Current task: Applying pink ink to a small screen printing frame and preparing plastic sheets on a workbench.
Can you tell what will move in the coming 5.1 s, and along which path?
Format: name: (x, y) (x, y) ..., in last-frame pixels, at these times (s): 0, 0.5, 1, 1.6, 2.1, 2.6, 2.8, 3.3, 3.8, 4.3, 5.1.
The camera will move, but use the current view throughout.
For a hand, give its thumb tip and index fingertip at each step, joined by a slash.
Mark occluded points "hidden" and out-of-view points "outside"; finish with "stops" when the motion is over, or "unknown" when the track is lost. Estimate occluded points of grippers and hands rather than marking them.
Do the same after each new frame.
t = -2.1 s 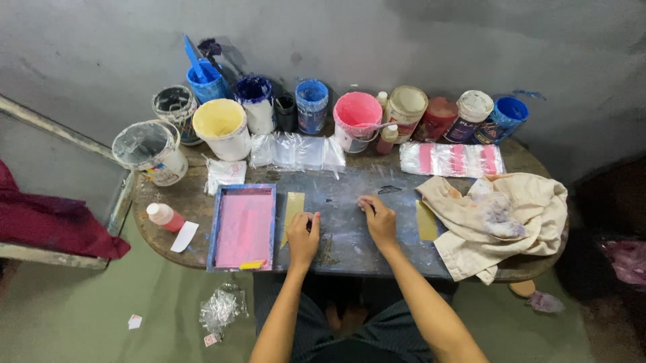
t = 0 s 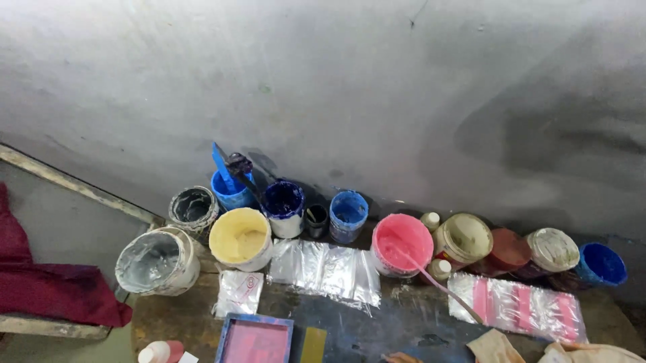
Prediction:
clear plastic sheet: hidden hidden hidden hidden hidden hidden hidden hidden hidden (315, 224) (333, 258)
right hand: (385, 359)/(383, 348) (393, 313)/(391, 305) (386, 289)/(382, 282) (362, 239)/(361, 235) (350, 235)/(355, 232) (355, 231)/(356, 228) (360, 230)/(361, 228) (378, 227)/(378, 228) (399, 234)/(398, 230) (352, 226)/(349, 235) (377, 263)/(380, 256)

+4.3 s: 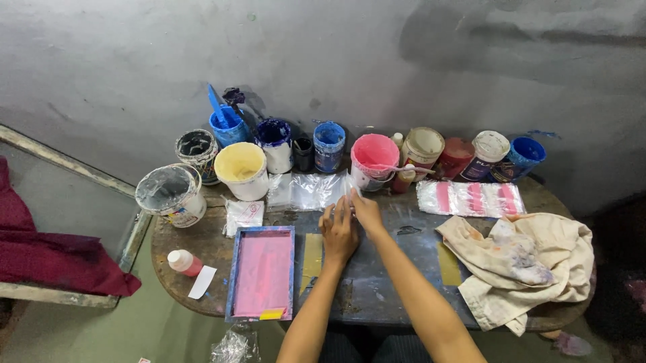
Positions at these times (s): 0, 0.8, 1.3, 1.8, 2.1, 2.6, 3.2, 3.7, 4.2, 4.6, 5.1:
clear plastic sheet: (315, 192) (334, 217) (383, 229) (383, 243) (383, 240) (386, 243) stops
clear plastic sheet: hidden hidden hidden hidden hidden hidden hidden (395, 245) (403, 234) (349, 200) (318, 190)
left hand: (351, 218)/(348, 199) (337, 216)/(336, 200) (336, 227)/(342, 217) (325, 254)/(327, 231) (368, 248)/(364, 229) (371, 258)/(358, 236) (366, 259)/(357, 239) (403, 268)/(403, 247) (367, 245)/(361, 226) (303, 200)/(307, 192) (282, 184)/(285, 178)
right hand: (349, 189)/(347, 201) (374, 217)/(377, 213) (429, 243)/(433, 242) (433, 249)/(449, 241) (378, 253)/(382, 237) (421, 254)/(436, 239) (424, 253)/(434, 241) (385, 274)/(405, 243) (448, 250)/(447, 243) (394, 212)/(392, 207) (353, 204)/(349, 195)

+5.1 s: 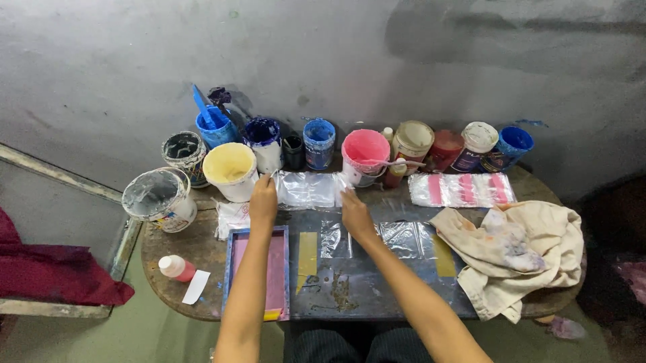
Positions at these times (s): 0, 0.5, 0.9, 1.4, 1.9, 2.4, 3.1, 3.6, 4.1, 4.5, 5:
clear plastic sheet: (376, 240) (375, 238) (374, 234) (366, 239) (349, 240) (348, 233) stops
left hand: (271, 185)/(274, 179) (341, 235)/(344, 217) (358, 246)/(346, 225) (344, 249)/(331, 228) (328, 247)/(322, 226) (344, 242)/(334, 221) (343, 242)/(333, 221) stops
right hand: (343, 202)/(339, 192) (351, 229)/(344, 215) (379, 242)/(381, 226) (400, 244)/(410, 225) (379, 241)/(389, 222) (352, 241)/(354, 222) (373, 243)/(377, 224) stops

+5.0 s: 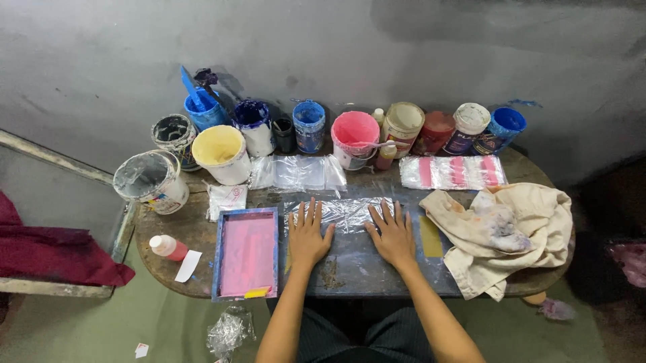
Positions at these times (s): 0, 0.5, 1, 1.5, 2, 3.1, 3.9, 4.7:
blue screen printing frame with pink mesh: (246, 254) (246, 254) (246, 254) (246, 254) (246, 254) (246, 254) (248, 256) (353, 222)
left hand: (334, 226)/(320, 204) (334, 226)/(319, 204) (333, 226)/(319, 204) (333, 226)/(320, 204) (333, 226)/(318, 203) (327, 226)/(319, 206) (220, 258)/(210, 253) (309, 223)/(313, 222)
right hand: (365, 225)/(368, 207) (364, 225)/(368, 208) (365, 225)/(368, 208) (366, 224)/(369, 208) (366, 225)/(369, 208) (371, 223)/(373, 205) (276, 261)/(281, 245) (375, 235)/(379, 222)

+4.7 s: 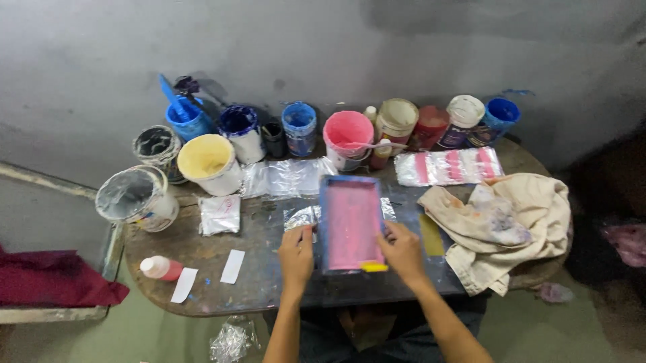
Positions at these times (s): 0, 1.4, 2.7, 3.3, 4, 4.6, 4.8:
blue screen printing frame with pink mesh: (352, 224) (366, 226) stops
long pink ink stick: (376, 146) (376, 146) (377, 149) (404, 169) (432, 230) stops
clear plastic sheet: (313, 217) (315, 223) (304, 233) stops
left hand: (307, 229)/(311, 227) (324, 238)/(303, 217) (348, 239)/(340, 218) stops
right hand: (375, 236)/(379, 222) (390, 231)/(394, 219) (395, 147)/(384, 148) (468, 191)/(450, 188) (483, 221)/(463, 226) (478, 215)/(464, 226) (477, 212)/(466, 230)

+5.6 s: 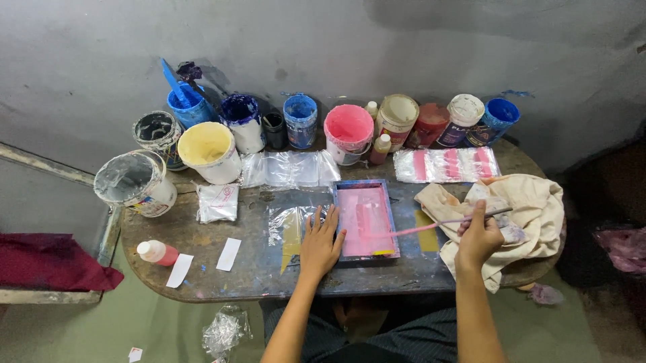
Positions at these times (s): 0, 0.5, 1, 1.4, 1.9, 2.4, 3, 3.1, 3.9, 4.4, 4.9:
long pink ink stick: (434, 226) (393, 140) (376, 132) (402, 134) (443, 199) (432, 218) (434, 207) (435, 194) (377, 140) stops
left hand: (345, 231)/(338, 212) (346, 232)/(338, 211) (346, 232)/(338, 211) (346, 231)/(338, 211) (345, 231)/(338, 210) (345, 231)/(338, 210) (346, 231)/(338, 210) (346, 231)/(338, 210) (348, 238)/(339, 210) (366, 265)/(340, 212) (366, 264)/(339, 213)
right hand: (481, 201)/(468, 218) (408, 139)/(407, 141) (380, 121)/(381, 133) (434, 128)/(422, 136) (498, 196)/(480, 201) (479, 208)/(460, 216) (489, 204)/(472, 210) (489, 195)/(471, 200) (374, 195)/(385, 180) (377, 245)/(377, 246) (373, 239)/(374, 242)

